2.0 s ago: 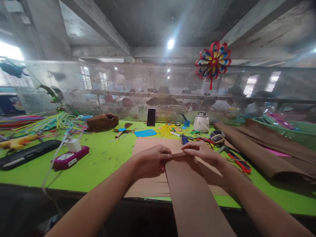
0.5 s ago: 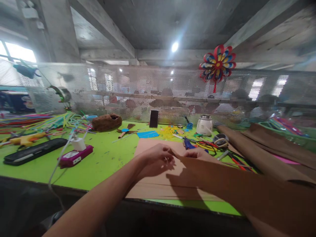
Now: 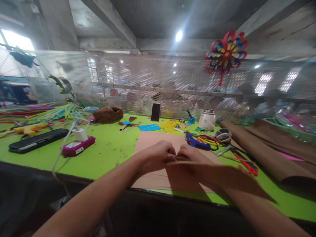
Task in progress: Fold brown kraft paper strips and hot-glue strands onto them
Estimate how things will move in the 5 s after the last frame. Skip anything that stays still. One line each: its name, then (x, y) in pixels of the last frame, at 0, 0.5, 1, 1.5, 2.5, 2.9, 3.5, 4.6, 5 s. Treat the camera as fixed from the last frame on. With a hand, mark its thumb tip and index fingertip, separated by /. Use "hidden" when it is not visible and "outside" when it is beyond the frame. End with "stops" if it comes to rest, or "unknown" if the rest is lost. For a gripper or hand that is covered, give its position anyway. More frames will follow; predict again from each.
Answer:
long brown kraft paper strip: (217, 175) (180, 199) (179, 200) (176, 197) (178, 200) stops
left hand: (174, 159)/(173, 161) (173, 158)/(172, 159) (168, 158)/(170, 160) (163, 160)/(167, 160) (166, 160)/(164, 161) (166, 158)/(166, 161) (170, 157)/(166, 158) (168, 159)/(165, 160) (166, 159)/(165, 160)

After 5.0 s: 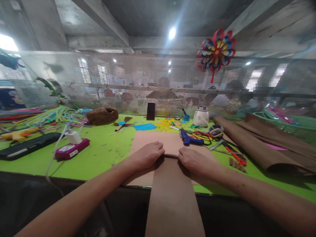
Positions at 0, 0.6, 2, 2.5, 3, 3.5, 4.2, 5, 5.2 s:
long brown kraft paper strip: (173, 196) (171, 194) (177, 188) (173, 188) (178, 185) (175, 189) (173, 192) (174, 193) (172, 192)
left hand: (161, 157)/(160, 158) (161, 155)/(160, 156) (172, 153)/(167, 160) (172, 154)/(166, 159) (172, 155)/(169, 159) (171, 155)/(170, 159) (170, 157)/(168, 159) (163, 157)/(161, 158) (162, 157)/(159, 158)
right hand: (182, 165)/(182, 164) (182, 164)/(182, 163) (182, 158)/(178, 156) (179, 150)/(180, 152) (176, 155)/(182, 161) (175, 157)/(178, 162) (177, 158)/(182, 163) (180, 157)/(185, 164) (181, 159)/(186, 164)

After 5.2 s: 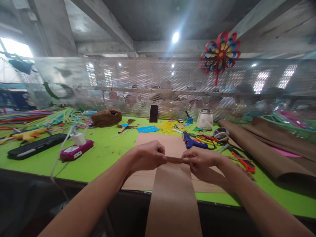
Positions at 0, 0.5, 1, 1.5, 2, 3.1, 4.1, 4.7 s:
long brown kraft paper strip: (174, 197) (183, 184) (182, 185) (178, 183) (178, 190) (176, 202) (176, 200) (172, 200)
left hand: (164, 160)/(162, 161) (167, 154)/(162, 158) (173, 165)/(175, 168) (170, 145)/(172, 152) (171, 161)/(172, 161) (169, 161)/(169, 160) (167, 161)/(166, 165) (167, 162)/(165, 163)
right hand: (184, 163)/(189, 169) (184, 156)/(176, 146) (180, 166)/(178, 165) (179, 161)/(180, 166) (175, 160)/(175, 164) (183, 163)/(182, 165) (189, 165)/(187, 167) (188, 167)/(187, 169)

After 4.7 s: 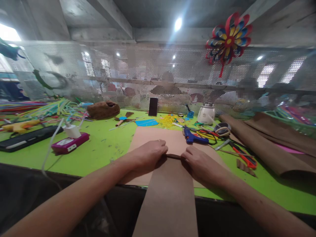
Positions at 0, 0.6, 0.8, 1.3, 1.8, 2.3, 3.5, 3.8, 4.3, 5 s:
long brown kraft paper strip: (169, 196) (169, 198) (169, 193) (172, 191) (175, 188) (176, 189) (177, 184) (182, 183) (182, 178) (196, 181)
left hand: (165, 157)/(163, 158) (166, 156)/(164, 158) (174, 149)/(169, 155) (174, 155)/(170, 159) (173, 155)/(172, 158) (173, 157)/(173, 160) (170, 152)/(167, 156) (169, 150)/(165, 155) (167, 145)/(162, 151) (174, 154)/(169, 163)
right hand: (187, 162)/(185, 164) (186, 167)/(184, 168) (187, 164)/(184, 167) (183, 158)/(179, 153) (175, 155)/(180, 161) (175, 158)/(176, 161) (180, 149)/(188, 156) (182, 147)/(187, 154) (187, 139)/(194, 148) (191, 161)/(176, 150)

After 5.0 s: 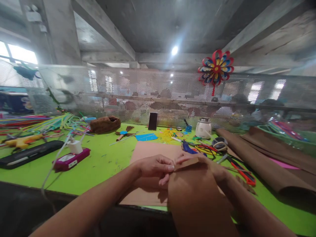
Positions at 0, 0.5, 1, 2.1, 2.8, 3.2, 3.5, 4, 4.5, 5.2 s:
long brown kraft paper strip: (197, 197) (183, 198) (183, 217) (186, 218) (179, 226) (178, 221) (179, 215) stops
left hand: (175, 170)/(171, 179) (177, 179)/(179, 184) unknown
right hand: (191, 176)/(177, 166) (185, 179)/(183, 179) (180, 173)/(180, 175) (182, 174)/(183, 175) (189, 174)/(186, 178) (183, 174)/(182, 177) (181, 174)/(181, 179) (181, 174)/(178, 175) (180, 171)/(177, 176) (180, 172)/(178, 177)

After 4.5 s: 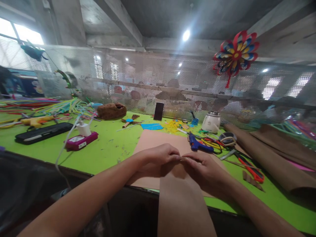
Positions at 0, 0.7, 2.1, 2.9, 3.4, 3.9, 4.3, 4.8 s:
long brown kraft paper strip: (183, 197) (182, 197) (189, 192) (176, 182) (176, 181) (177, 182) (176, 181) (177, 189)
left hand: (182, 160)/(179, 164) (180, 163)/(182, 164) (176, 160)/(172, 163) (174, 161)/(173, 162) (169, 161)/(168, 161) (168, 161)/(165, 159) (164, 159)/(164, 158) (165, 158)/(165, 159)
right hand: (187, 160)/(183, 164) (187, 161)/(184, 165) (189, 156)/(187, 161) (177, 159)/(179, 164) (179, 159)/(178, 164) (181, 160)/(180, 164) (185, 161)/(185, 163) (192, 162)/(190, 167)

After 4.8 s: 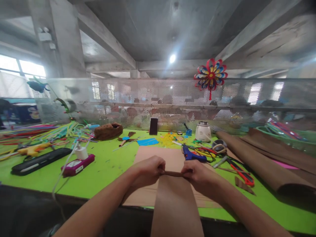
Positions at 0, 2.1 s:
long brown kraft paper strip: (175, 204) (180, 212)
left hand: (161, 173)/(162, 173) (171, 172)/(170, 175)

